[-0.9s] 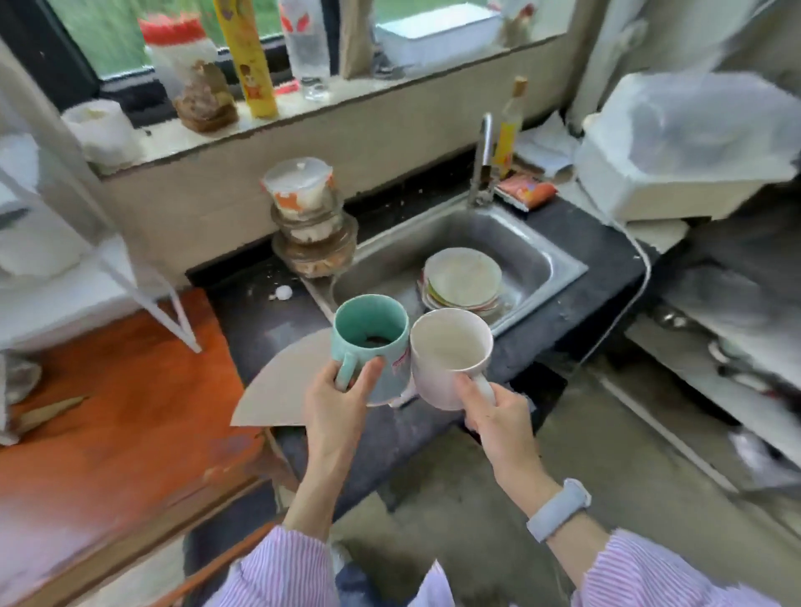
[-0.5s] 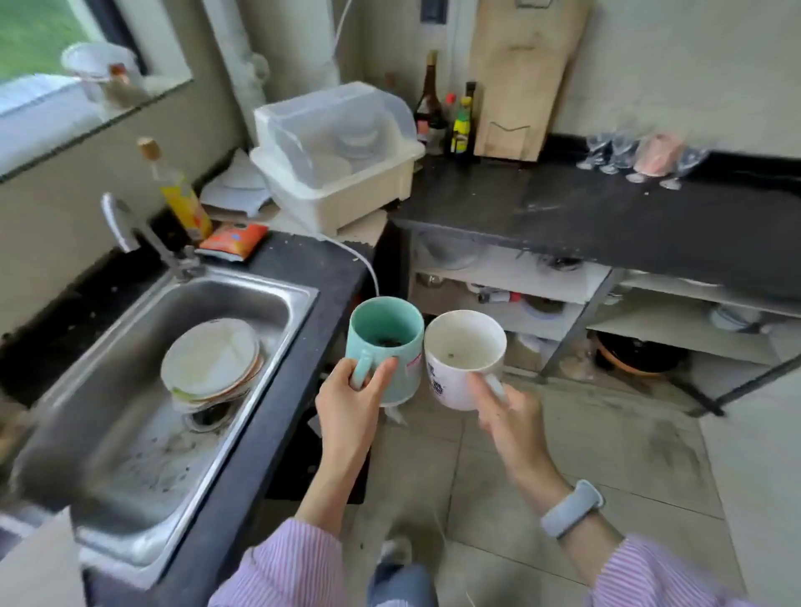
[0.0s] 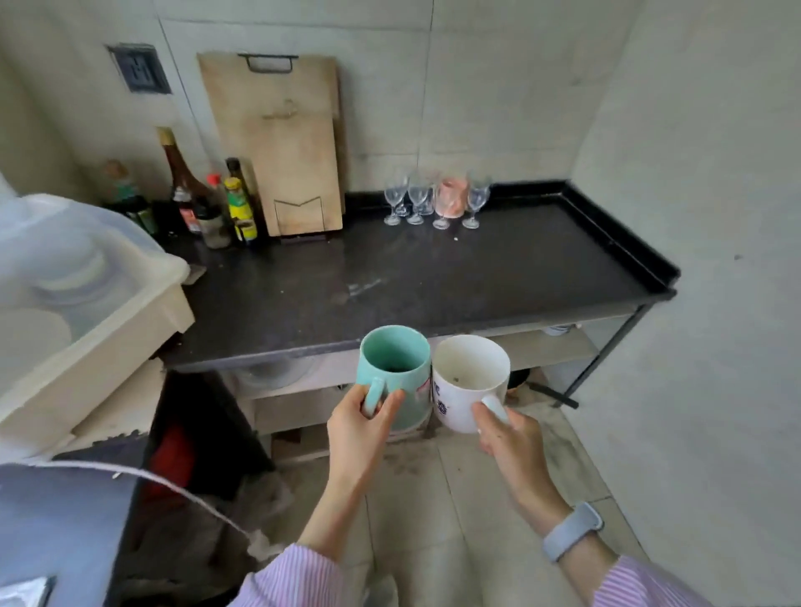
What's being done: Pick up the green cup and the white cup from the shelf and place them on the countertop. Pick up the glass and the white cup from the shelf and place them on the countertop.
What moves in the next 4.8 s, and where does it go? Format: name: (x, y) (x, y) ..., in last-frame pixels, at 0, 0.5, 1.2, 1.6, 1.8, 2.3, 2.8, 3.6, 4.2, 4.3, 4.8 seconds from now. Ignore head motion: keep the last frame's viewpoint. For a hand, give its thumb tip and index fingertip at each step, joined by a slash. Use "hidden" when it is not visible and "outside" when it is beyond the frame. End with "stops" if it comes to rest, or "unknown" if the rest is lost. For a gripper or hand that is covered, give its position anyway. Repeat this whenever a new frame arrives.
green mug: (394, 374) (435, 268) (404, 226) (397, 219) stops
white mug with purple print: (469, 380) (485, 268) (438, 219) (429, 213) (428, 212) (428, 218) stops
left hand: (395, 388)/(375, 412) (436, 271)/(426, 283) (406, 229)/(400, 239) (400, 224)/(394, 236) (401, 225)/(396, 237) (393, 246)/(385, 244) (342, 332)/(330, 333) unknown
right hand: (475, 403)/(495, 430) (488, 284)/(488, 292) (443, 229)/(450, 232) (431, 226)/(435, 229) (428, 222)/(430, 230) (434, 245)/(437, 242) (371, 305)/(362, 307) outside unknown

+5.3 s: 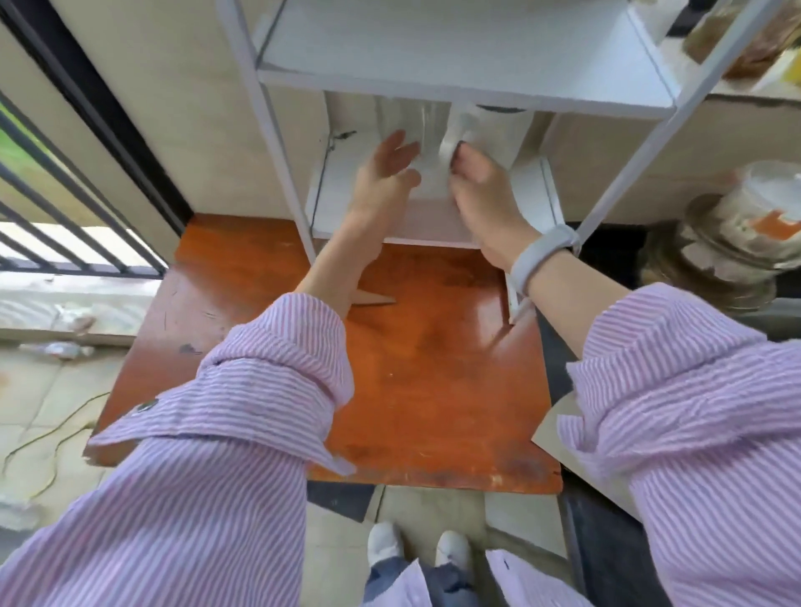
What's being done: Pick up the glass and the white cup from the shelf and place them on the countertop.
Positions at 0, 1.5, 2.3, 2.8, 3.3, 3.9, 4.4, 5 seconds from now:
clear glass mug: (408, 128) outside hidden hidden hidden hidden hidden hidden
white mug with cream interior: (489, 135) outside hidden hidden hidden hidden hidden hidden
left hand: (411, 181)/(400, 139) outside unknown
right hand: (455, 174)/(429, 157) outside unknown

